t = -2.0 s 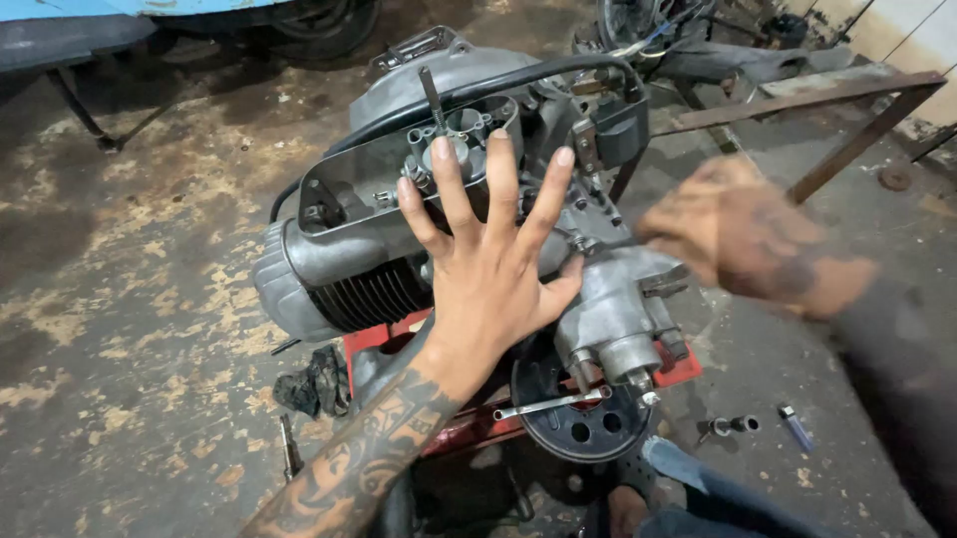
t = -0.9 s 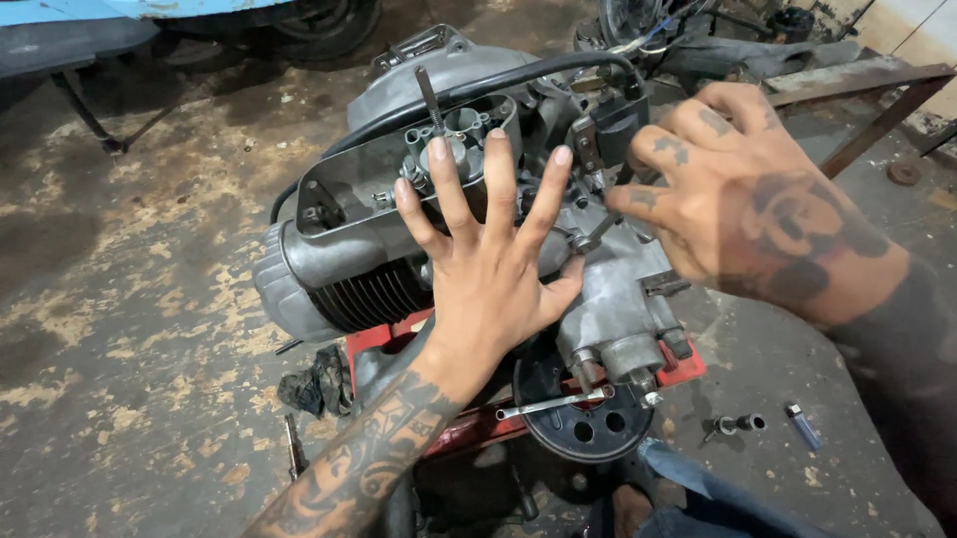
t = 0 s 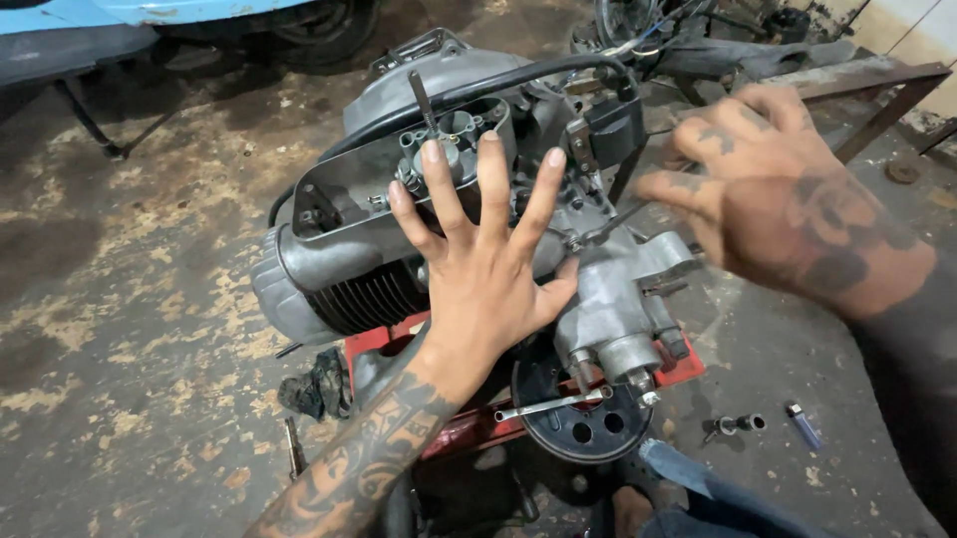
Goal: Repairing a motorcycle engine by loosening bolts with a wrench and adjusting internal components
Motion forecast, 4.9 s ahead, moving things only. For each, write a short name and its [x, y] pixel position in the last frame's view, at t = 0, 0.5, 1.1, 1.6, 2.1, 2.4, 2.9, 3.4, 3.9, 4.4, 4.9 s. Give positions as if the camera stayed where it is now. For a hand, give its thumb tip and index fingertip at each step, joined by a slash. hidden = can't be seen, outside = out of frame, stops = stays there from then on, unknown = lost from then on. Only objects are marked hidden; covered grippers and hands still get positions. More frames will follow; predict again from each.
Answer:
dark metal wrench: [625, 214] [612, 224] [646, 219] [606, 224] [605, 245] [653, 211] [611, 221] [601, 229] [618, 246] [628, 215] [612, 222]
right hand: [685, 212]/[644, 185] [670, 216]/[631, 198] [674, 223]/[667, 212] [676, 224]/[632, 194] [638, 272]/[617, 239] [667, 227]/[667, 219] [679, 208]/[628, 191] [662, 232]/[620, 197] [650, 258]/[634, 243] [689, 215]/[645, 180] [651, 218]/[627, 190]

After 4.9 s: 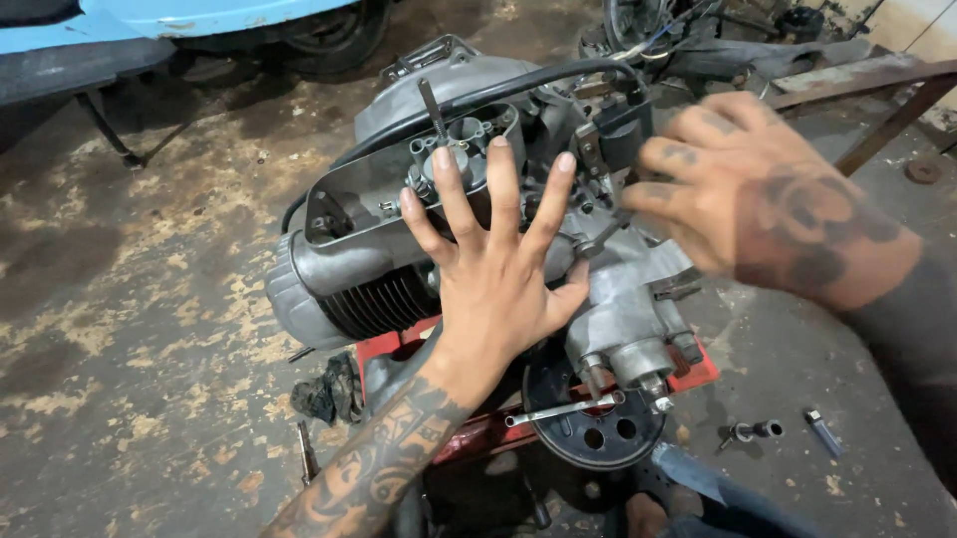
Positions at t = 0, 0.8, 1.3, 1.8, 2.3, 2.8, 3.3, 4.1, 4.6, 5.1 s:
dark metal wrench: [615, 226] [642, 218] [609, 228] [614, 250] [635, 222] [609, 229] [650, 238] [604, 230] [630, 245] [635, 220]
right hand: [653, 222]/[629, 193] [698, 211]/[664, 191] [659, 209]/[620, 194] [638, 268]/[629, 244] [701, 210]/[661, 189] [673, 210]/[623, 196] [678, 252]/[656, 230] [657, 224]/[611, 200] [661, 262]/[643, 241] [698, 206]/[653, 180]

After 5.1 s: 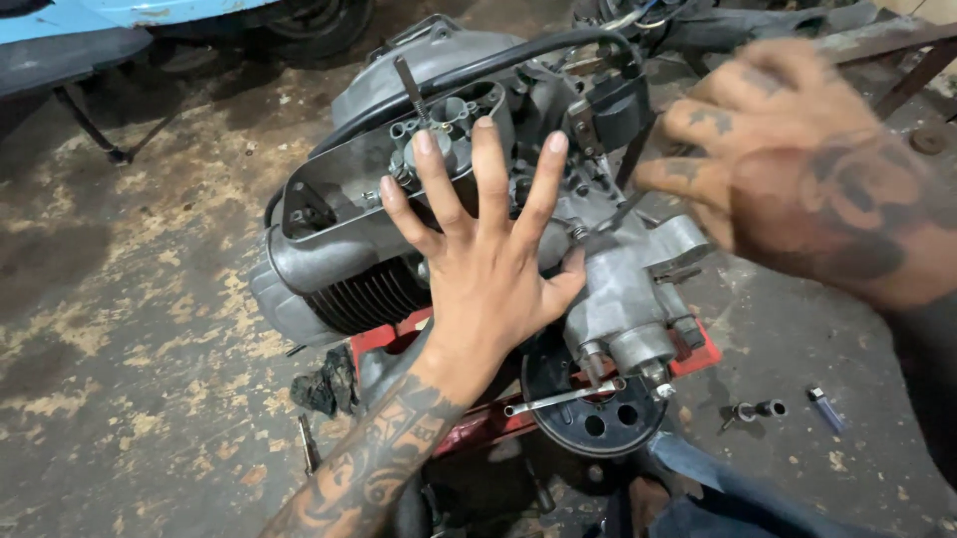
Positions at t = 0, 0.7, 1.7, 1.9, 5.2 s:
dark metal wrench: [625, 208] [605, 212] [780, 115] [816, 103] [744, 135]
left hand: [578, 244]/[557, 136] [591, 244]/[563, 137] [542, 267]/[564, 139] [513, 276]/[489, 121] outside/[237, 504]
right hand: [690, 192]/[644, 165] [666, 189]/[627, 169] [817, 149]/[811, 114] [864, 143]/[844, 89] [795, 122]/[766, 105]

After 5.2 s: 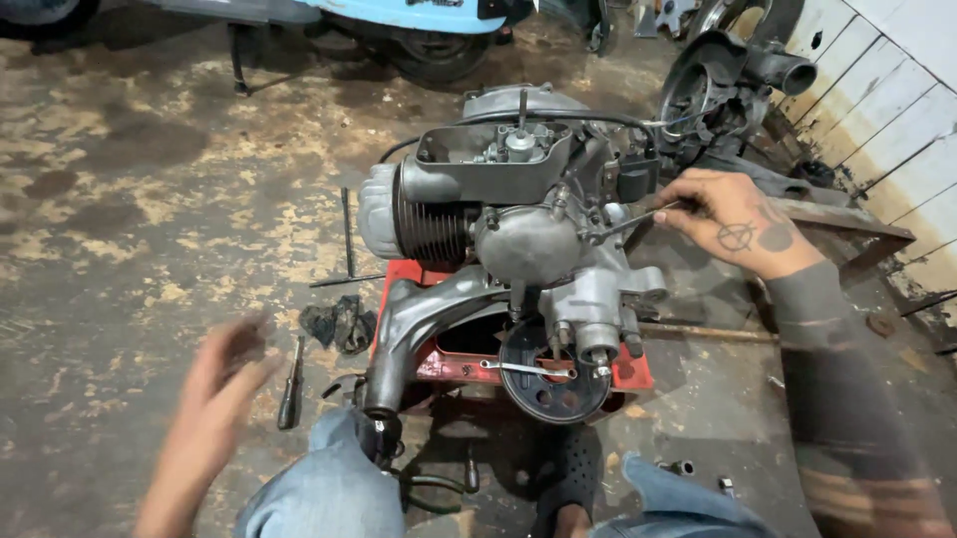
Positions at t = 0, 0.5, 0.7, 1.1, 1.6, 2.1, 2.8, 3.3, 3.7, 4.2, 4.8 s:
dark metal wrench: [640, 218] [623, 216] [608, 214] [597, 218] [601, 256] [630, 228] [614, 221] [618, 260] [618, 223] [605, 218] [627, 265]
left hand: [267, 372]/[261, 331] [507, 257]/[490, 147] [505, 255]/[488, 148] [499, 251]/[484, 147] stops
right hand: [665, 219]/[655, 206] [637, 219]/[640, 208] [625, 216]/[626, 206] [614, 217]/[619, 208] [615, 277]/[615, 268] [653, 232]/[654, 220] [640, 224]/[637, 211] [641, 277]/[633, 264] [642, 225]/[641, 213] [628, 214]/[631, 209] [639, 273]/[636, 263]

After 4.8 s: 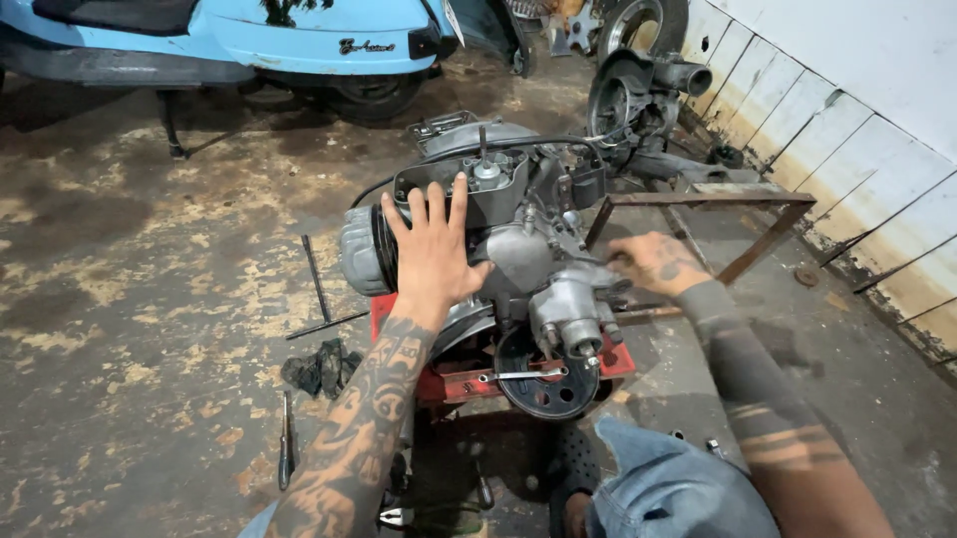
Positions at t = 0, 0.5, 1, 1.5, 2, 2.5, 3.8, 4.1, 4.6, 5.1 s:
dark metal wrench: [598, 262] [594, 225] [581, 227] [587, 247] [607, 227] [592, 227] [593, 241] [581, 248] [613, 223] [595, 225]
right hand: [611, 267]/[605, 258] [612, 226]/[613, 219] [597, 217]/[599, 208] [603, 254]/[605, 246] [633, 230]/[626, 221] [615, 222]/[613, 213] [613, 243]/[612, 239] [603, 261]/[593, 252] [644, 227]/[635, 215] [627, 221]/[618, 216]

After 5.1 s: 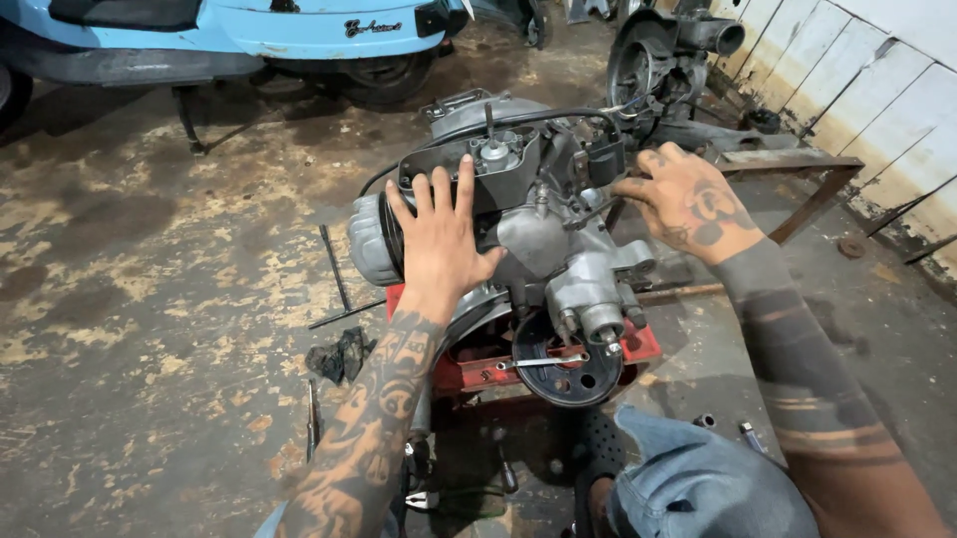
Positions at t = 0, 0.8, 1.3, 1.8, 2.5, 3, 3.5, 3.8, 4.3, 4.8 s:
dark metal wrench: [603, 208] [598, 204] [605, 207] [626, 190] [513, 200] [499, 204] [499, 205] [516, 233] [497, 266] [477, 281]
left hand: [497, 255]/[462, 160] [498, 254]/[463, 158] [498, 256]/[465, 159] [477, 250]/[456, 153] [451, 255]/[417, 156] [475, 245]/[439, 156] [479, 240]/[439, 158] stops
right hand: [638, 203]/[628, 197] [619, 194]/[623, 183] [630, 200]/[629, 190] [657, 189]/[651, 174] [534, 191]/[533, 180] [518, 195]/[520, 185] [517, 204]/[520, 194] [545, 240]/[549, 233] [498, 289]/[502, 280] [476, 290]/[471, 277]

